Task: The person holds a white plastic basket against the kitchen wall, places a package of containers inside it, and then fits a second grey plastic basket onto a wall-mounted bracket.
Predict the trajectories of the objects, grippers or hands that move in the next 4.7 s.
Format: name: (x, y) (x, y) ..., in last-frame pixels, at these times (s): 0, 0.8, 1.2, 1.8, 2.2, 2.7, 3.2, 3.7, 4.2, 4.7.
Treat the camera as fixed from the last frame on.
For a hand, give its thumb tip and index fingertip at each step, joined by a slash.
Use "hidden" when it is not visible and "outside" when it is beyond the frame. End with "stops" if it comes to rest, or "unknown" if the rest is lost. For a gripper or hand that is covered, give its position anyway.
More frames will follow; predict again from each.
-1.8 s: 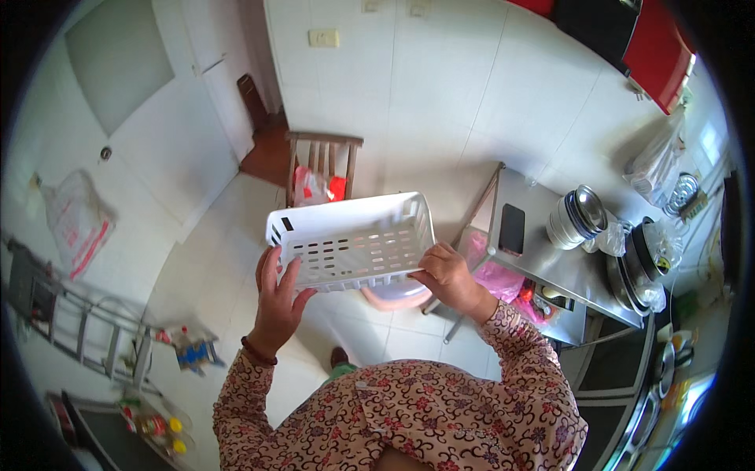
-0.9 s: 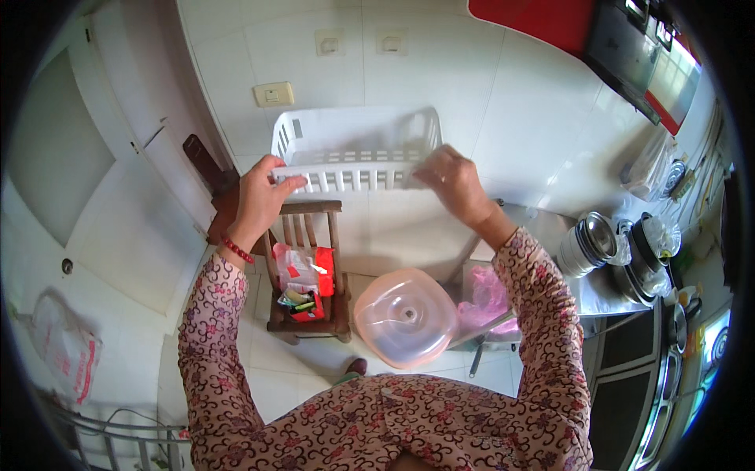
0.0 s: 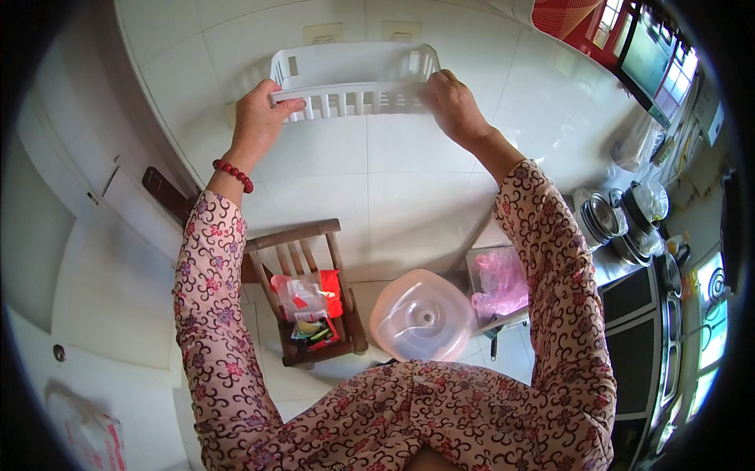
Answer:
left hand: (301, 103)/(283, 96) (289, 101)/(276, 101) (295, 97)/(280, 96) (303, 107)/(288, 108) (300, 114)/(290, 119) (293, 105)/(282, 100) (299, 97)/(277, 106) (293, 104)/(281, 111) (290, 97)/(265, 112) (288, 93)/(275, 98)
right hand: (420, 96)/(431, 91) (405, 89)/(415, 83) (411, 90)/(421, 86) (418, 100)/(436, 101) (410, 98)/(426, 103) (413, 83)/(435, 91) (411, 86)/(427, 93) (412, 94)/(431, 98) (409, 80)/(425, 86) (409, 82)/(432, 88)

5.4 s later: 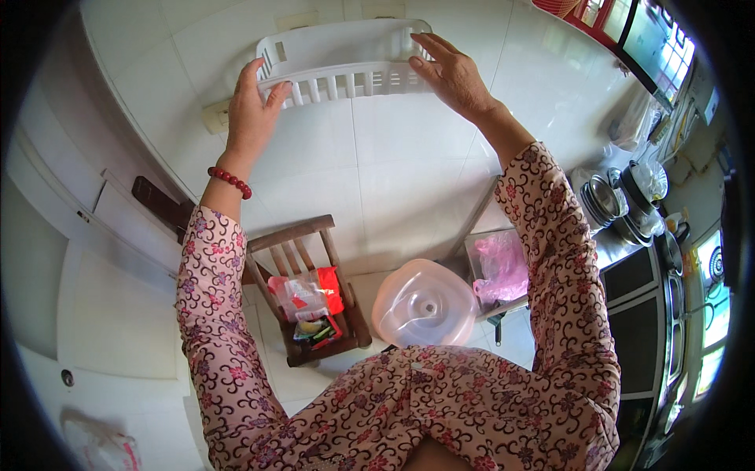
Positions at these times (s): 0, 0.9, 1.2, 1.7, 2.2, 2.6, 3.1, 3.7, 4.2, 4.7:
white plastic basket: (343, 62) hidden hidden hidden hidden hidden hidden hidden (268, 90) (268, 90)
red and clear package of containers: (306, 292) (306, 292) (306, 292) (306, 292) (330, 367) (244, 296) (246, 285) (252, 280) (138, 305) (234, 15)
left hand: (285, 83)/(264, 66) (401, 363)/(406, 360) (373, 411)/(375, 409) (352, 392)/(353, 390) (322, 315)/(315, 304) (289, 300)/(277, 286) (296, 303)/(283, 290) (266, 318)/(254, 309) (226, 321)/(206, 268) (127, 148)/(106, 103)
right hand: (411, 58)/(419, 42) (438, 361)/(437, 361) (426, 403)/(423, 402) (409, 398)/(408, 393) (410, 363)/(413, 351) (325, 289)/(318, 267) (313, 286)/(312, 271) (322, 270)/(316, 257) (273, 275)/(258, 247) unknown

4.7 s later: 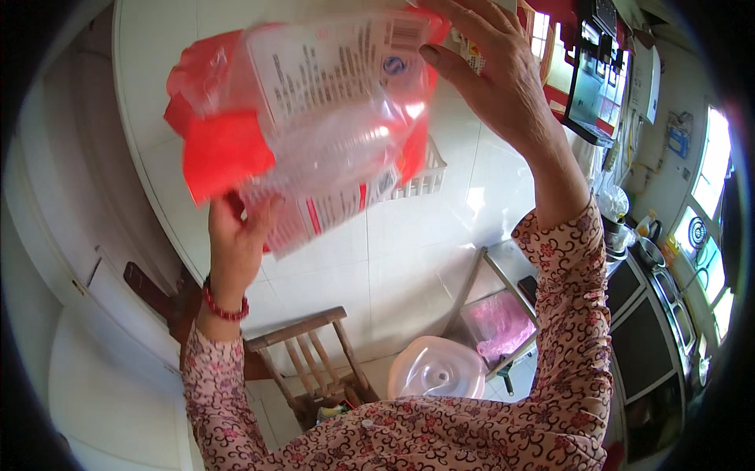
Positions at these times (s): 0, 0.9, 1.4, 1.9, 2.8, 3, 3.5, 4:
red and clear package of containers: (313, 124) (360, 111) (356, 123) (354, 121) (327, 115) (231, 200) hidden (654, 421)
left hand: (277, 202)/(244, 156) (325, 130)/(308, 117) (321, 150)/(296, 132) (323, 125)/(314, 95) (275, 87)/(249, 55) (154, 235)/(79, 171) (636, 453)/(638, 461) (598, 444)/(600, 448)
right hand: (429, 58)/outside (407, 78)/(411, 55) (395, 88)/(397, 65) (396, 95)/(395, 62) (400, 54)/(405, 19) (497, 97)/(436, 8) unknown

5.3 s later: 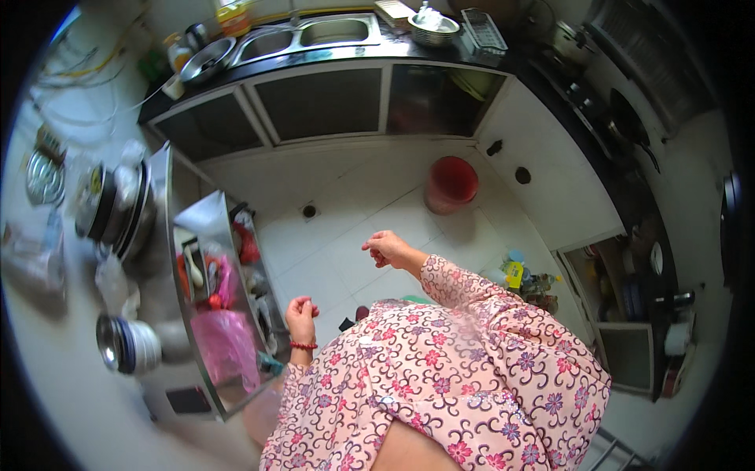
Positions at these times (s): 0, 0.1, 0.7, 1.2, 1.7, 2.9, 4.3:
grey-beige plastic basket: (395, 13) (395, 13) (395, 13) (395, 13) (273, 33) (261, 13) (304, 73)
left hand: (310, 301)/(311, 299) (308, 288)/(310, 285) (346, 151)/(351, 150) (294, 97)/(305, 97) (279, 95)/(296, 91) (258, 85)/(244, 81) (278, 125)/(270, 120)
right hand: (367, 245)/(366, 250) (364, 241)/(364, 246) (388, 135)/(381, 139) (372, 115)/(360, 121) (356, 117)/(341, 129) (318, 68)/(330, 64) (354, 111)/(363, 103)

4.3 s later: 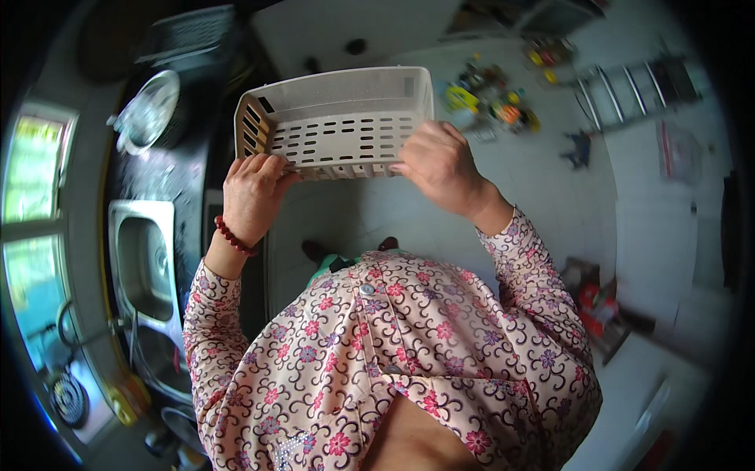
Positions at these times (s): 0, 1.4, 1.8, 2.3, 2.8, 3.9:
grey-beige plastic basket: (334, 124) (367, 119) (392, 42) outside hidden hidden
left hand: (293, 174)/(283, 168) (316, 117)/(309, 120) (349, 44)/(347, 42) outside unknown
right hand: (397, 169)/(411, 165) (423, 131)/(437, 132) (426, 51)/(436, 60) outside unknown

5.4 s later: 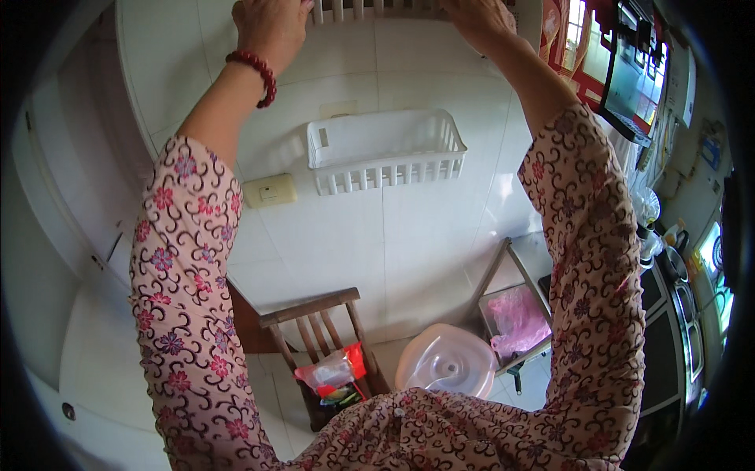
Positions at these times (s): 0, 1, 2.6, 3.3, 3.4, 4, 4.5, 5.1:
red and clear package of containers: (332, 370) (332, 370) (341, 359) (338, 341) (334, 349) (249, 226) outside outside
grey-beige plastic basket: (377, 8) hidden hidden hidden hidden outside stops
left hand: outside (327, 89)/(343, 72) (319, 381)/(298, 361) (297, 352)/(298, 346) (286, 357)/(289, 347) (83, 257)/(76, 224) unknown
right hand: outside (414, 121)/(412, 97) (373, 356)/(372, 332) (372, 348)/(367, 326) (378, 355)/(375, 325) (343, 278)/(341, 225) outside outside

